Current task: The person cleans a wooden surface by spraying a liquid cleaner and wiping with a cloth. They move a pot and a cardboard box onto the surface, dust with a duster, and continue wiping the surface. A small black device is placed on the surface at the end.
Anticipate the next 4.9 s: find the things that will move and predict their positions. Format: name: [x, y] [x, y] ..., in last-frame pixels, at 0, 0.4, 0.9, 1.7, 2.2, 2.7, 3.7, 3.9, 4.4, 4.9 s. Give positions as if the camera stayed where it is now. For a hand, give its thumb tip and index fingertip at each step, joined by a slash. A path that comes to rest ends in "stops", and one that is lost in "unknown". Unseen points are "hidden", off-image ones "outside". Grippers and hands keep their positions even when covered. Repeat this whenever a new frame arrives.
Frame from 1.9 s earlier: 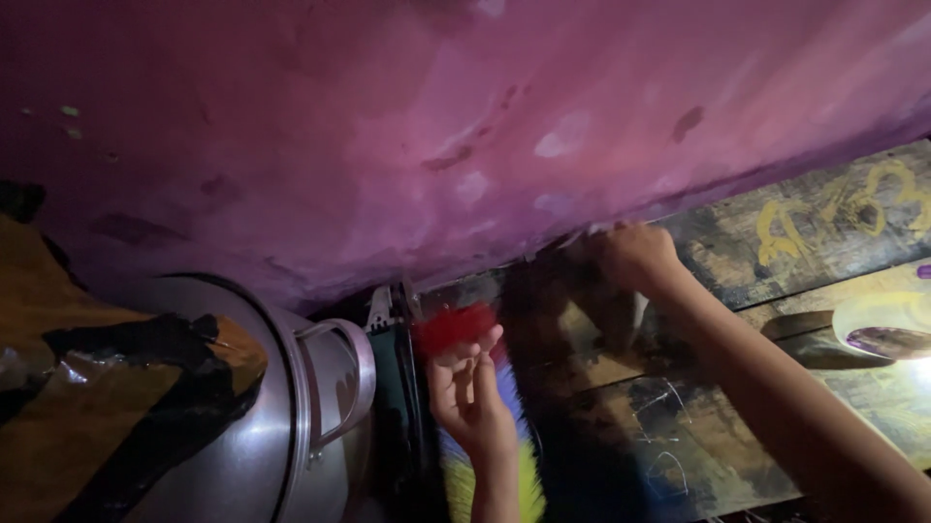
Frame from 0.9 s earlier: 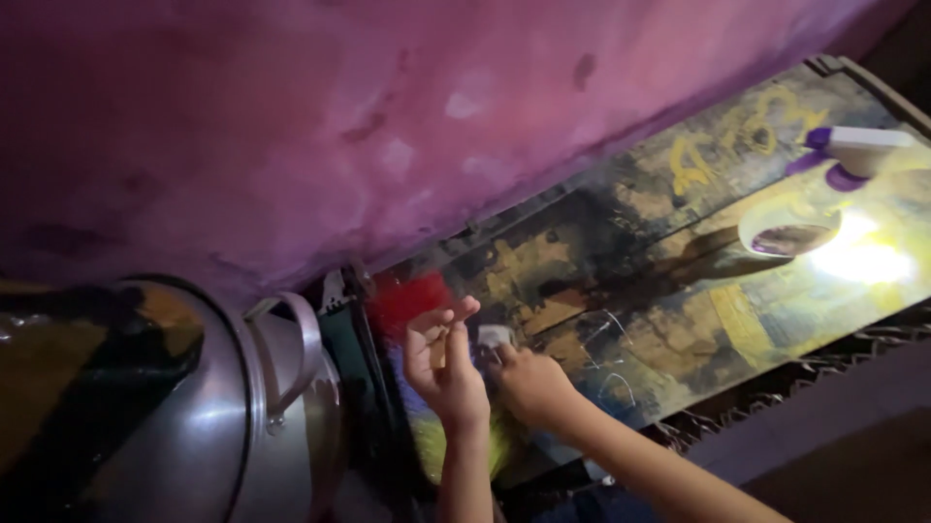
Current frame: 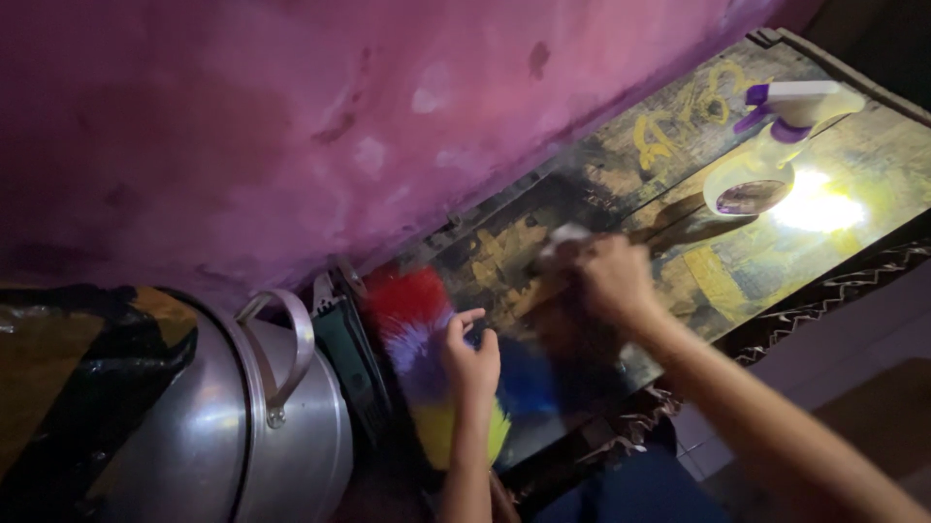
white wiping cloth: [567, 247] [526, 278] [504, 378] [502, 337] [644, 296] [671, 329] outside [889, 106] [722, 110] [793, 14]
multicolored feather duster: [428, 366] [428, 366] [428, 366] [397, 319] [422, 328] [435, 318] stops
white and purple spray bottle: [758, 169] [758, 169] [758, 169] [758, 169] [758, 169] [758, 169] [777, 136] [798, 132] [783, 132] [780, 139]
left hand: [486, 330]/[482, 314] [467, 330]/[462, 315] [488, 307]/[489, 293] [386, 333]/[353, 313] [453, 328]/[414, 290] [688, 285]/[673, 228] [815, 143]/[767, 134] [825, 139]/[787, 133] [801, 134]/[780, 112] [790, 151]/[773, 133]
right hand: [584, 290]/[581, 275] [551, 313]/[541, 303] [514, 419]/[501, 402] [527, 378]/[493, 346] [658, 333]/[635, 315] [659, 365]/[637, 339] outside [918, 121]/[898, 100] [761, 131]/[729, 112] [792, 37]/[777, 18]

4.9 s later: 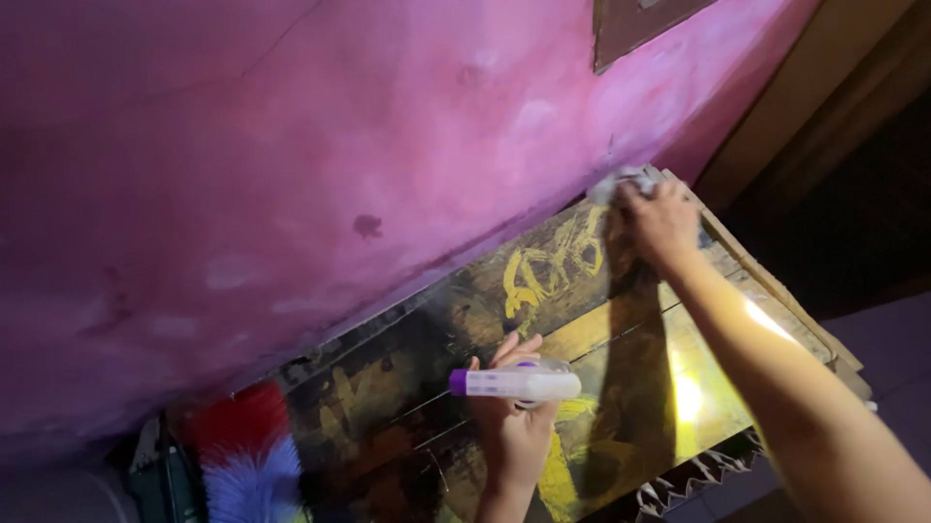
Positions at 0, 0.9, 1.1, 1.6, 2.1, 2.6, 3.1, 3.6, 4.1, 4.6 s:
white wiping cloth: [628, 189] [829, 378] [779, 366] [674, 399] [757, 357] [774, 332] stops
white and purple spray bottle: [524, 391] [595, 416] [594, 431] [511, 457] [461, 469] [616, 362] [642, 296] [698, 379] stops
left hand: [560, 382]/[536, 367] [639, 434]/[619, 395] [632, 446]/[611, 408] [549, 468]/[517, 428] [492, 474]/[459, 425] [652, 383]/[630, 343] [664, 320]/[621, 267] outside outside outside
right hand: [627, 211]/[615, 190] [814, 401]/[821, 388] [761, 414]/[791, 367] [706, 450]/[690, 395] [758, 400]/[758, 360] [701, 425]/[713, 396] [727, 478]/[737, 449] outside outside outside

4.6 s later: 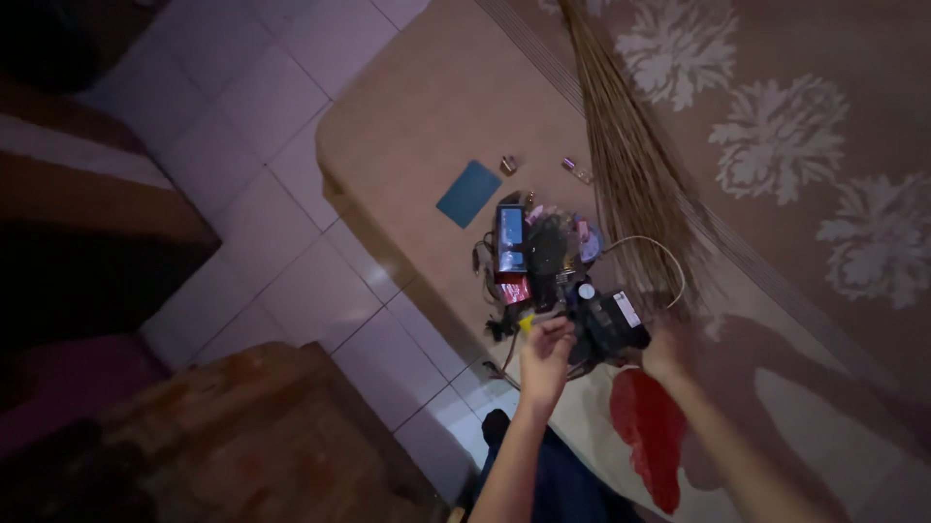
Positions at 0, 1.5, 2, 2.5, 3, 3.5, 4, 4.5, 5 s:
black battery with white label: [615, 323] [373, 478] outside outside outside outside outside outside outside
left hand: [568, 336]/[564, 321] outside outside outside outside outside outside outside outside
right hand: [624, 347]/[652, 299] outside outside outside outside outside outside outside outside

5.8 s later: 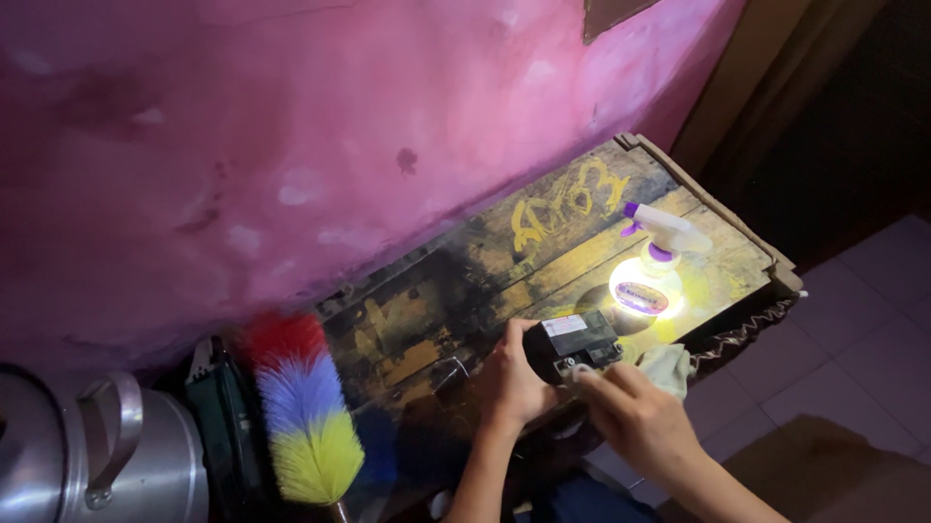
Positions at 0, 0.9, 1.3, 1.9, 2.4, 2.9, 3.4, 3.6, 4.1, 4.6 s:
white wiping cloth: [658, 372] [611, 402] [583, 311] [584, 310] [667, 384] [612, 374] [605, 360] [602, 345] [632, 389] [601, 325]
black battery with white label: [572, 346] [583, 337] [574, 331] [572, 331] [598, 323] [585, 325] [587, 330] [588, 329] [564, 335] [562, 331]
left hand: [568, 370]/[535, 326] [586, 361]/[546, 316] [554, 317]/[551, 308] [567, 332]/[551, 305] [596, 353]/[566, 302] [583, 354]/[551, 303] [584, 346]/[555, 305] [558, 333]/[554, 308] [570, 370]/[521, 321] [569, 362]/[529, 316]
right hand: [588, 401]/[577, 370] [602, 402]/[600, 374] [579, 351]/[567, 307] [597, 348]/[577, 299] [693, 359]/[671, 343] [629, 361]/[613, 341] [604, 362]/[604, 342] [610, 374]/[598, 337] [621, 371]/[612, 353] [601, 360]/[599, 342]

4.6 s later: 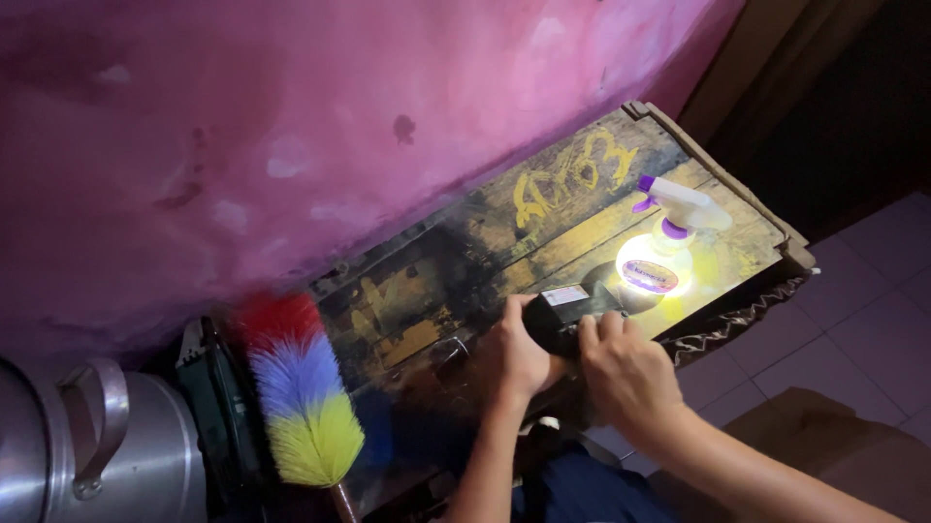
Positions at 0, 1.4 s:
white wiping cloth: [602, 314] [644, 344]
black battery with white label: [561, 320] [586, 313]
left hand: [569, 351]/[528, 304] [584, 345]/[555, 289]
right hand: [601, 350]/[600, 331] [659, 371]/[620, 328]

